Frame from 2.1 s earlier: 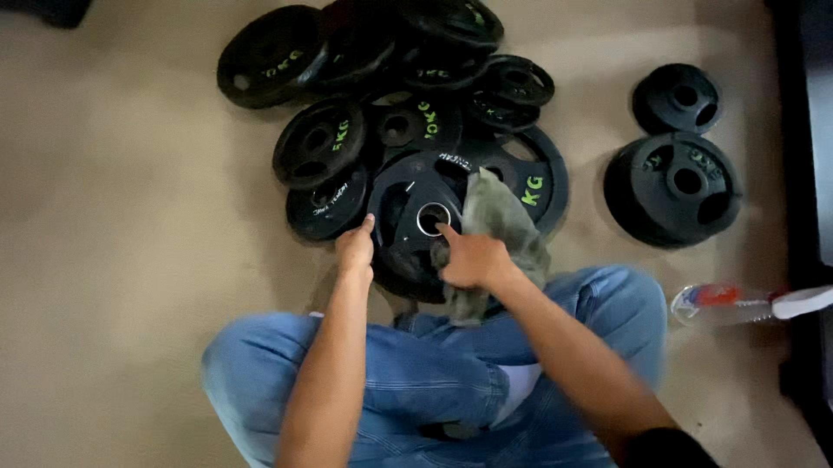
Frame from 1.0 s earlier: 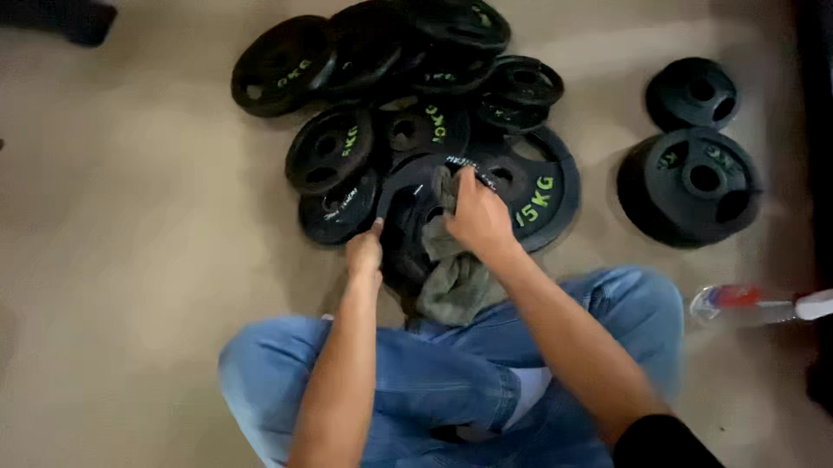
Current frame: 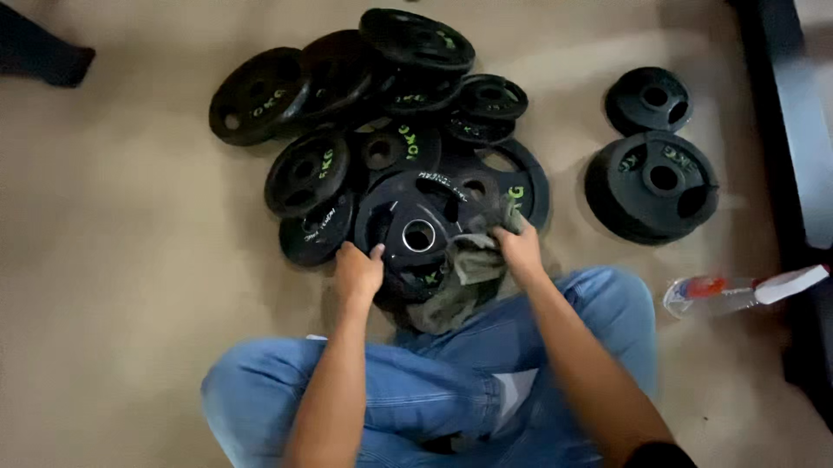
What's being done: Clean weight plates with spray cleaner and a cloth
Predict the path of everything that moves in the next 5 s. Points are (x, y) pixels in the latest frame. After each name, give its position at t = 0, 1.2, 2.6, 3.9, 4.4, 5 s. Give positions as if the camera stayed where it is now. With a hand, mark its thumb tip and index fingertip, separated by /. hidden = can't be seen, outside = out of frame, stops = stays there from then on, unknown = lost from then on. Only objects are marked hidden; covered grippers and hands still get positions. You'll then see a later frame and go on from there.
black weight plate with silver hub and grip slots: (418, 235) (431, 239) (474, 236) (485, 224) (464, 232) (466, 236)
grey-green cloth: (469, 266) (541, 163) (512, 187) (521, 190) (520, 195) (510, 207)
left hand: (379, 244)/(352, 247) (422, 255)/(419, 230) (480, 246)/(453, 228) (492, 239)/(465, 221) (446, 256)/(423, 239) (459, 256)/(433, 236)
right hand: (483, 230)/(501, 207) (464, 209)/(489, 164) (498, 230)/(503, 207) (541, 193)/(525, 187) (553, 188)/(527, 193) (529, 194)/(524, 200)

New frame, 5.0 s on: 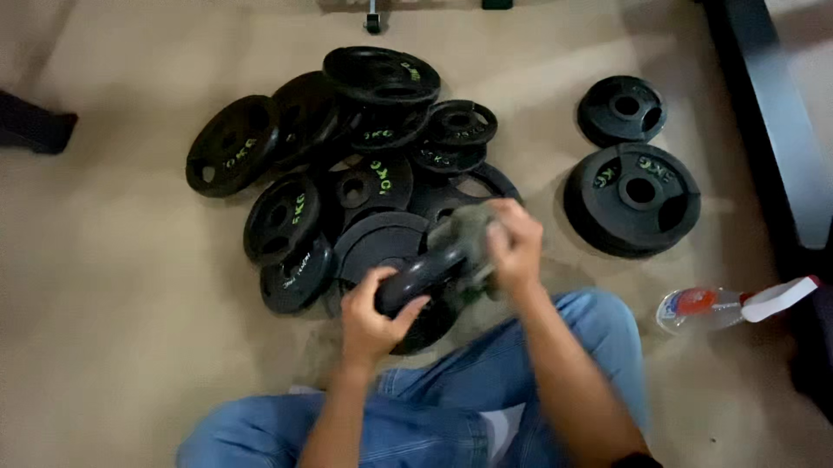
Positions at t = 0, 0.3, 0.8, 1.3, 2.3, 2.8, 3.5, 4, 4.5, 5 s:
black weight plate with silver hub and grip slots: (427, 274) (417, 262) (431, 278) (426, 294) (447, 273) (436, 270) (450, 281) (420, 297) (435, 290) (428, 278)
grey-green cloth: (469, 241) (476, 247) (481, 234) (465, 242) (469, 234) (481, 265) (491, 229) (454, 248) (471, 233) (469, 248)
left hand: (422, 296)/(394, 277) (395, 285)/(377, 300) (417, 309)/(393, 291) (444, 306)/(400, 303) (438, 307)/(417, 291) (418, 300)/(401, 290) (386, 304)/(418, 289) (415, 287)/(395, 291) (438, 313)/(423, 272) (398, 314)/(386, 307)
right hand: (485, 227)/(484, 231) (488, 212)/(476, 205) (494, 214)/(489, 232) (462, 260)/(458, 266) (504, 219)/(486, 217) (489, 233)/(490, 221) (508, 220)/(499, 232) (444, 271)/(438, 260) (501, 232)/(477, 233) (488, 210)/(475, 225)

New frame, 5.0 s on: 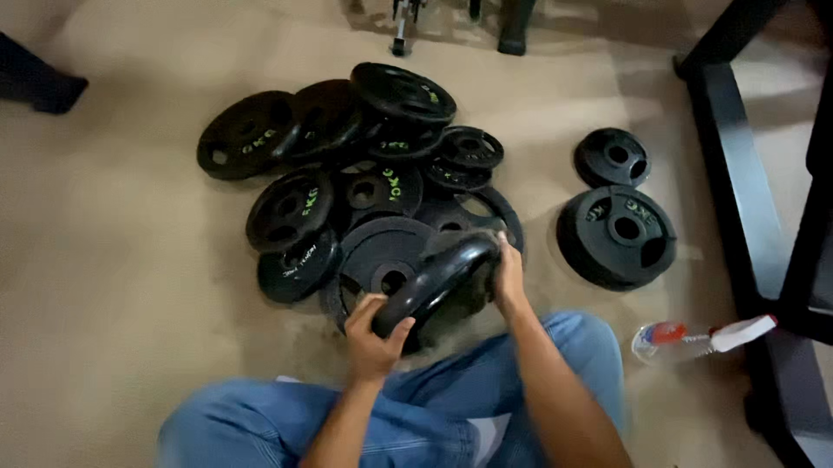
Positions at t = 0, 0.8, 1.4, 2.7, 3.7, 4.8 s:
black weight plate with silver hub and grip slots: (437, 283) (444, 305) (419, 310) (410, 275) (549, 245) (624, 214)
grey-green cloth: (466, 266) (471, 256) (440, 282) (521, 289) stops
left hand: (410, 311)/(395, 305) (439, 350)/(421, 292) (436, 328)/(416, 308) (383, 294)/(372, 276) unknown
right hand: (498, 228)/(483, 241) (515, 240)/(489, 240) (447, 272)/(438, 267) (387, 326)/(431, 256) (510, 265)/(568, 233) (600, 243)/(614, 190)

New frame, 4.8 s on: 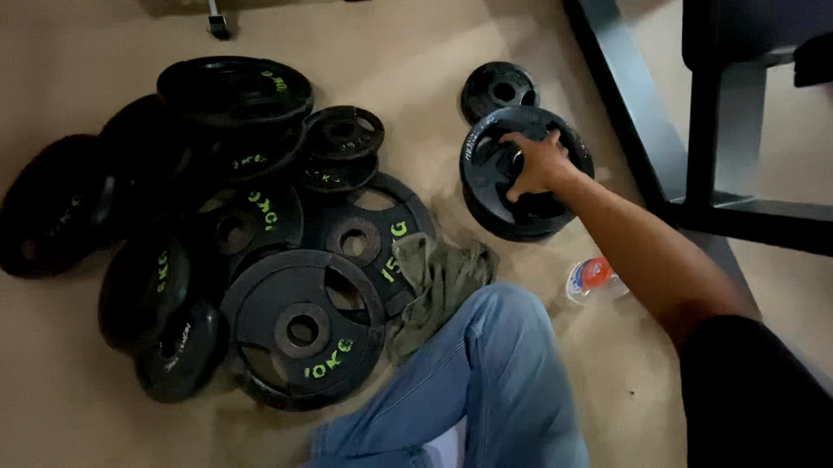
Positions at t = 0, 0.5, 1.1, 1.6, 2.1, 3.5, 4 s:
black 5KG weight plate with green lettering: (143, 286) (143, 286) (143, 286) (143, 286) (143, 286) (118, 266) (322, 273)
right hand: (506, 203)/(504, 139) (515, 207)/(507, 142) (441, 201)/(440, 166) (390, 315)/(382, 295) (348, 332)/(342, 318) (91, 307)/(119, 275) (312, 256)/(330, 266)

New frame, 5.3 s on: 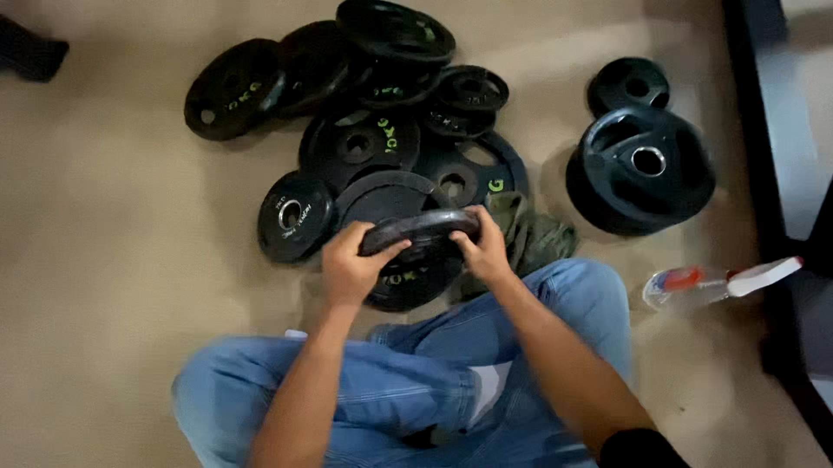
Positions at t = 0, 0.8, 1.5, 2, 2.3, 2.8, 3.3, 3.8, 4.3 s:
black 5KG weight plate with green lettering: (419, 234) (401, 248) (403, 237) stops
clear spray cleaner bottle with white and red trigger: (709, 283) (709, 283) (709, 283) (709, 283) (709, 283) (658, 209) (314, 271) (319, 280) (318, 278)
left hand: (405, 237)/(378, 233) (363, 228)/(349, 227) (372, 196)/(362, 192) (396, 245)/(378, 215) (367, 231)/(354, 207) (407, 279)/(399, 244) (339, 245)/(331, 217) (337, 238)/(343, 242) (344, 238)/(340, 254)
right hand: (448, 230)/(462, 210) (435, 229)/(439, 222) (430, 209)/(447, 200) (453, 216)/(474, 191) (674, 283)/(737, 304) (621, 219)/(678, 183) (424, 295)/(417, 250) (452, 259)/(448, 233) (452, 256)/(447, 235)

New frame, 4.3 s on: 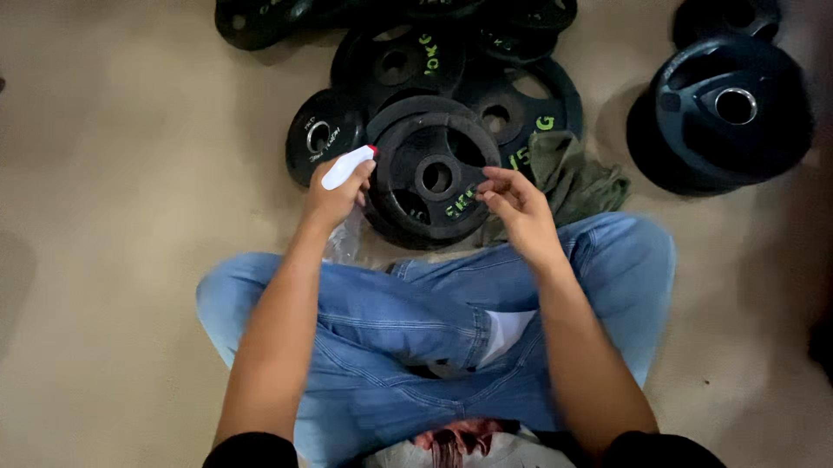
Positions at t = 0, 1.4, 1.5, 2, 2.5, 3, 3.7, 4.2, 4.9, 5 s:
grey-green cloth: (573, 182) (573, 182) (573, 182) (573, 182) (573, 182) (573, 182) (555, 167) (464, 184) (438, 160) (425, 144)
black 5KG weight plate with green lettering: (436, 175) (436, 175) (436, 175) (436, 175) (436, 175) (436, 175) (436, 175) (421, 178) (419, 186) (418, 188)
clear spray cleaner bottle with white and red trigger: (345, 205) (551, 181) (548, 182) (613, 139) (552, 63) (491, 47) (472, 47) stops
left hand: (374, 165)/(369, 182) (499, 335)/(486, 313) (497, 335)/(484, 311) (491, 326)/(480, 305) (499, 317)/(485, 308) (498, 318)/(480, 307) (474, 294)/(470, 283) (420, 236)/(373, 196) (436, 239)/(379, 199) (440, 242)/(377, 198)
right hand: (487, 194)/(485, 171) (491, 211)/(500, 196) (486, 205)/(501, 198) (582, 139)/(608, 113) (554, 34)/(571, 16) (469, 42)/outside (583, 160)/(600, 156) (441, 201)/(424, 166) (400, 183)/(395, 145) (412, 165)/(417, 125)

